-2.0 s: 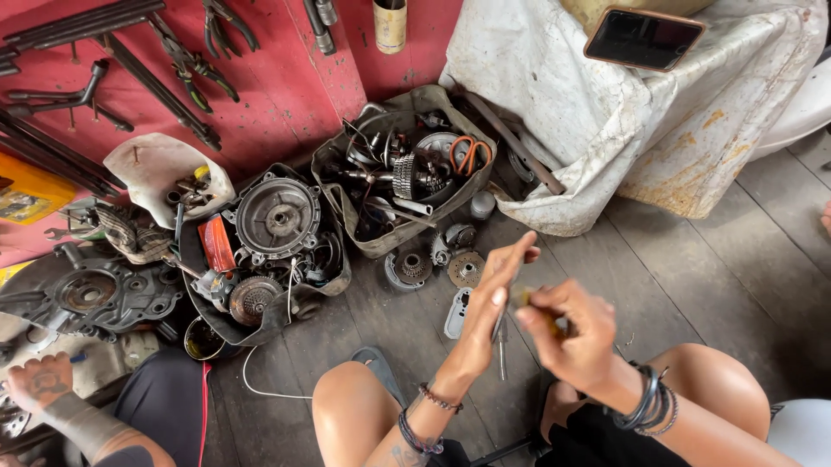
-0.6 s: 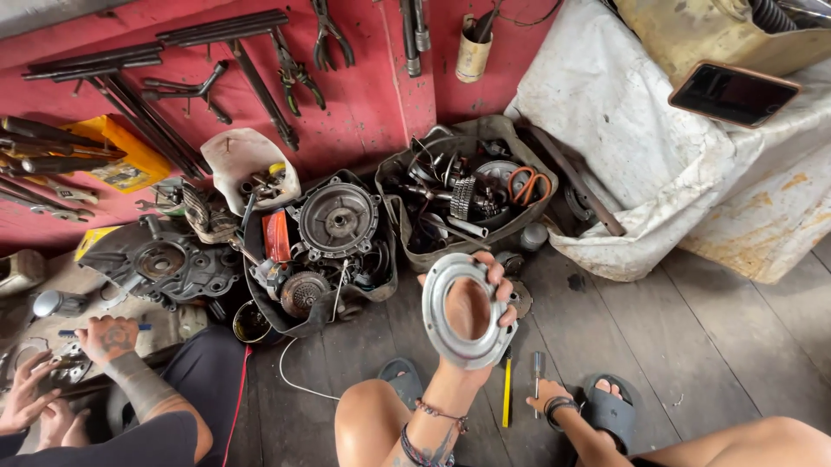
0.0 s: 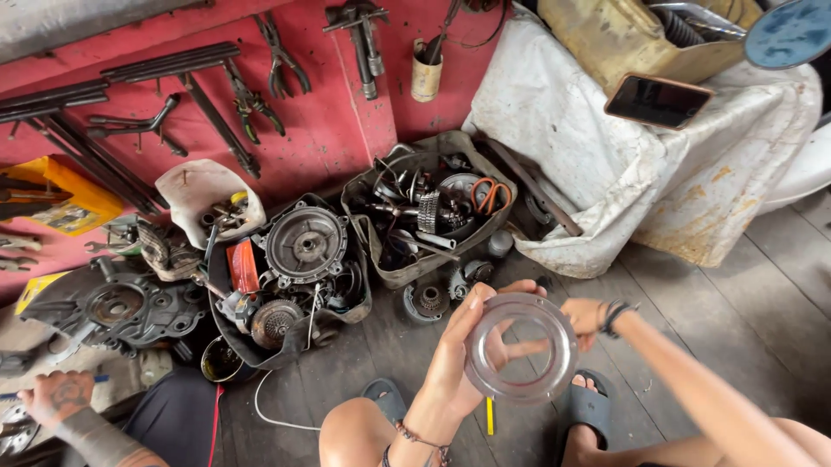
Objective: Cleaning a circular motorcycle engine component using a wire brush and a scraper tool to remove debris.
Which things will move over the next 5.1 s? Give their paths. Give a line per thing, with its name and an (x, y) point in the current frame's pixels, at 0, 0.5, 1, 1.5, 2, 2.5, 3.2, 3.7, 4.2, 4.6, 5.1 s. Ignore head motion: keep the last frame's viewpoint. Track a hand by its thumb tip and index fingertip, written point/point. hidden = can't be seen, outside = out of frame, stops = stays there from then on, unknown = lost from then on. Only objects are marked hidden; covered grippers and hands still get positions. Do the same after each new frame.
circular metal ring plate: (521, 348) (539, 349) (573, 388) (570, 373) (567, 381) (577, 374) (573, 380) (566, 371) (548, 358) (553, 359) (554, 361)
blue-handled screwdriver: (558, 389) (702, 407) (655, 424) (644, 406) (640, 405) (649, 410) (638, 421) (675, 406) (591, 423) (598, 424) (580, 424)
left hand: (480, 298)/(489, 308) (482, 311)/(503, 316) (530, 391)/(584, 317) (512, 373)/(573, 304) (560, 441)/(575, 315) (581, 436)/(596, 327) (571, 436)/(599, 347) (562, 442)/(568, 303) (529, 439)/(539, 296) (565, 423)/(558, 325) (557, 409)/(573, 335)
right hand: (558, 337)/(558, 335) (606, 361)/(633, 363) (574, 381)/(601, 387) (568, 366)/(586, 364) (572, 384)/(593, 377) (580, 386)/(606, 394) (578, 388)/(601, 405) (614, 400)/(632, 385) (578, 433)/(570, 406) (567, 413)/(589, 417) (584, 445)/(585, 420)

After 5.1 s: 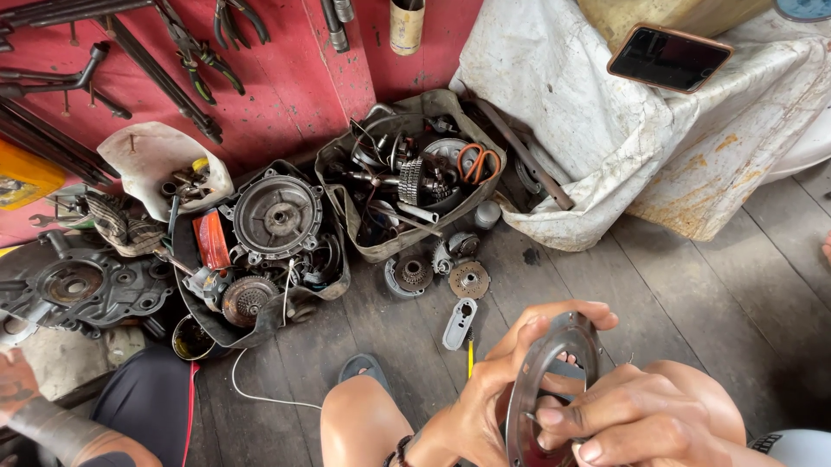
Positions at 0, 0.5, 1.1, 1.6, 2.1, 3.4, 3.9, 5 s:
blue-handled screwdriver: (578, 448) (577, 454) (572, 451) (574, 454) (583, 446) (597, 452) (597, 450) (630, 444)
left hand: (557, 452)/(577, 360) outside/(576, 392) outside/(573, 352) outside/(578, 390) outside/(589, 382) outside/(590, 379) outside/(579, 349) outside/(547, 305)
right hand: outside/(585, 448) (583, 463)/(587, 457) (570, 455)/(578, 456) (572, 462)/(580, 462) (566, 446)/(575, 452) (564, 450)/(577, 455) (562, 441)/(584, 449) (582, 429)/(616, 412)

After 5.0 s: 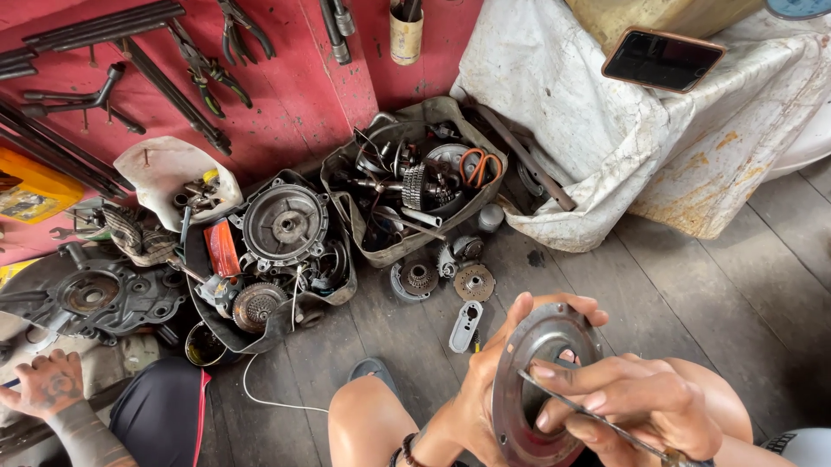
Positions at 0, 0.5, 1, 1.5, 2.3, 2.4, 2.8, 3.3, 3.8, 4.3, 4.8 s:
circular metal ring plate: (547, 384) (498, 352) (487, 335) (504, 340) (501, 338) (502, 339) (505, 340) (509, 343) (506, 343) (520, 346) (522, 353)
blue-handled screwdriver: (623, 435) (717, 417) (567, 442) (573, 437) (581, 432) (583, 433) (587, 428) (591, 435) (598, 442) (602, 421) (609, 421)
left hand: (541, 458)/(535, 299) (425, 373)/(516, 260) (406, 319)/(501, 246) (452, 307)/(548, 271) (455, 315)/(540, 264) (453, 317)/(537, 264) (465, 323)/(545, 267) (469, 322)/(548, 269) (467, 318)/(543, 280) (490, 303)/(559, 315) (496, 305)/(560, 315)
right hand: (577, 422)/(608, 403) (657, 404)/(645, 385) (512, 427)/(530, 415) (505, 410)/(518, 397) (514, 403)/(516, 400) (515, 405)/(519, 405) (514, 408)/(516, 401) (519, 410)/(519, 404) (522, 412)/(526, 408) (520, 405)/(533, 402) (526, 407)/(540, 408)

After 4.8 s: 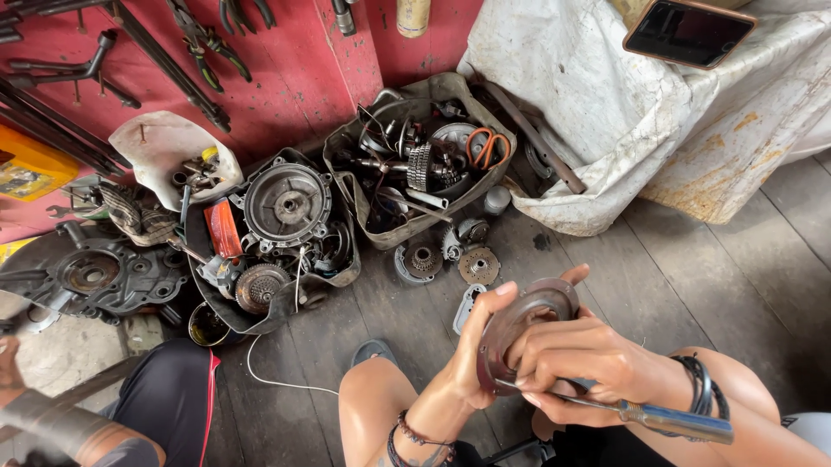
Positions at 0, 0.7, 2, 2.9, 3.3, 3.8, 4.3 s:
circular metal ring plate: (527, 337) (523, 314) (531, 348) (526, 335) (526, 342) stops
blue-handled screwdriver: (618, 409) (624, 376) (612, 421) (600, 409) (606, 423) (607, 402) (605, 423)
left hand: (502, 289)/(568, 299) (482, 312)/(524, 246) (494, 346)/(567, 260) (464, 306)/(563, 254) (492, 315)/(577, 262) (496, 327)/(569, 254) (501, 329)/(571, 255)
right hand: (531, 393)/(546, 395) (542, 355)/(542, 351) (525, 392)/(542, 391) (516, 378)/(530, 374) (518, 385)/(533, 386) (527, 361)/(541, 365) (525, 366)/(543, 375)

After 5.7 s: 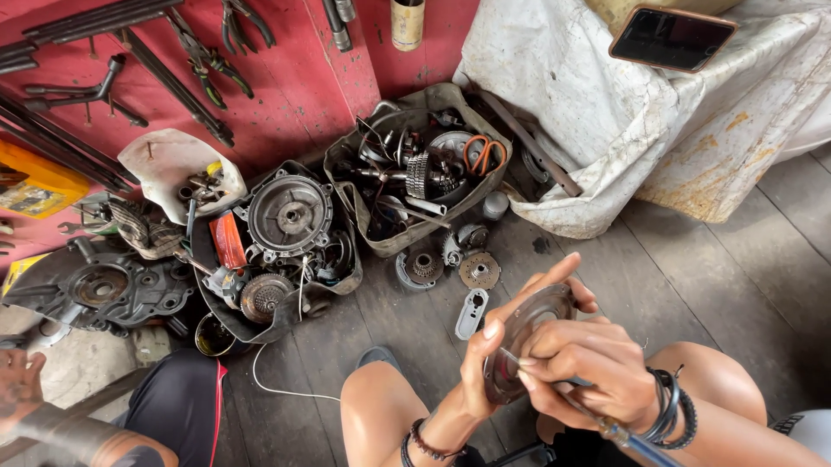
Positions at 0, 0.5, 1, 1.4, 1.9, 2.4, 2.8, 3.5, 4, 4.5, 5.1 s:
circular metal ring plate: (528, 342) (524, 344) (515, 330) (514, 326) (520, 330) (535, 338) (530, 336) (526, 339) (527, 341) (523, 337) (519, 333)
blue-handled screwdriver: (597, 419) (589, 443) (575, 437) (576, 435) (585, 428) (606, 418) (589, 435) (571, 442) (583, 421) (577, 442) (590, 431)
left hand: (499, 329)/(579, 264) (489, 324)/(569, 262) (476, 301)/(549, 253) (479, 299)/(552, 249) (488, 302)/(553, 252) (513, 313)/(581, 261) (506, 316)/(572, 256) (503, 324)/(562, 252) (503, 326)/(560, 251) (500, 322)/(558, 249) (499, 291)/(564, 270)
right hand: (521, 376)/(543, 384) (511, 380)/(534, 395) (502, 376)/(524, 393) (505, 375)/(526, 388) (511, 372)/(532, 387) (528, 365)/(551, 379) (523, 371)/(544, 385) (519, 376)/(542, 390) (521, 358)/(541, 368) (514, 378)/(536, 393) (518, 392)/(529, 398)

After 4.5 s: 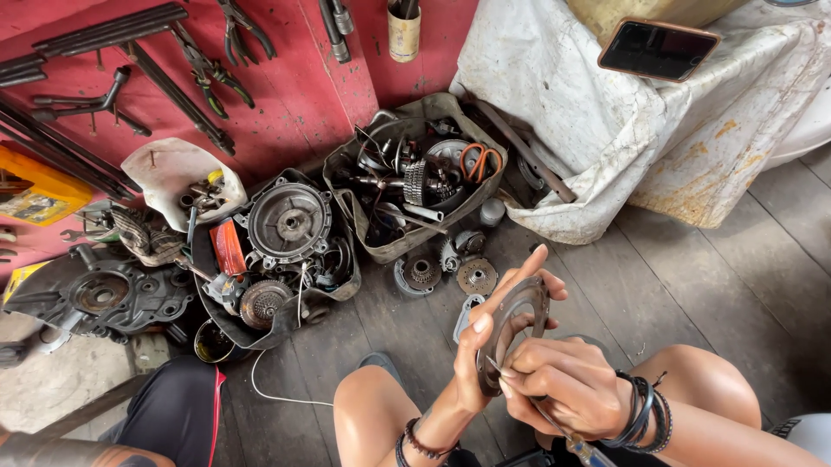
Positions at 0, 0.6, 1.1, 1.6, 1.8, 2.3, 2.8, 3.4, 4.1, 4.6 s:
circular metal ring plate: (513, 335) (511, 333) (479, 308) (467, 309) (468, 308) (472, 307) (484, 316) (508, 324) (491, 338) (496, 341)
blue-handled screwdriver: (566, 436) (580, 426) (678, 376) (610, 395) (600, 385) (575, 354) (666, 348) (592, 391) (551, 430) (568, 429)
left hand: (489, 320)/(546, 250) (490, 291)/(553, 271) (421, 282)/(492, 222) (402, 297)/(477, 223) (411, 286)/(480, 221) (416, 278)/(492, 227) (422, 279)/(522, 231) (454, 282)/(544, 250) (434, 325)/(532, 256) (436, 329)/(536, 255)
right hand: (505, 375)/(527, 389) (510, 390)/(521, 395) (583, 341)/(590, 331) (531, 359)/(534, 351) (521, 357)/(527, 345) (515, 325)/(517, 304) (570, 349)/(544, 339) (514, 369)/(501, 356) (500, 413)/(491, 394) (516, 421)/(493, 401)

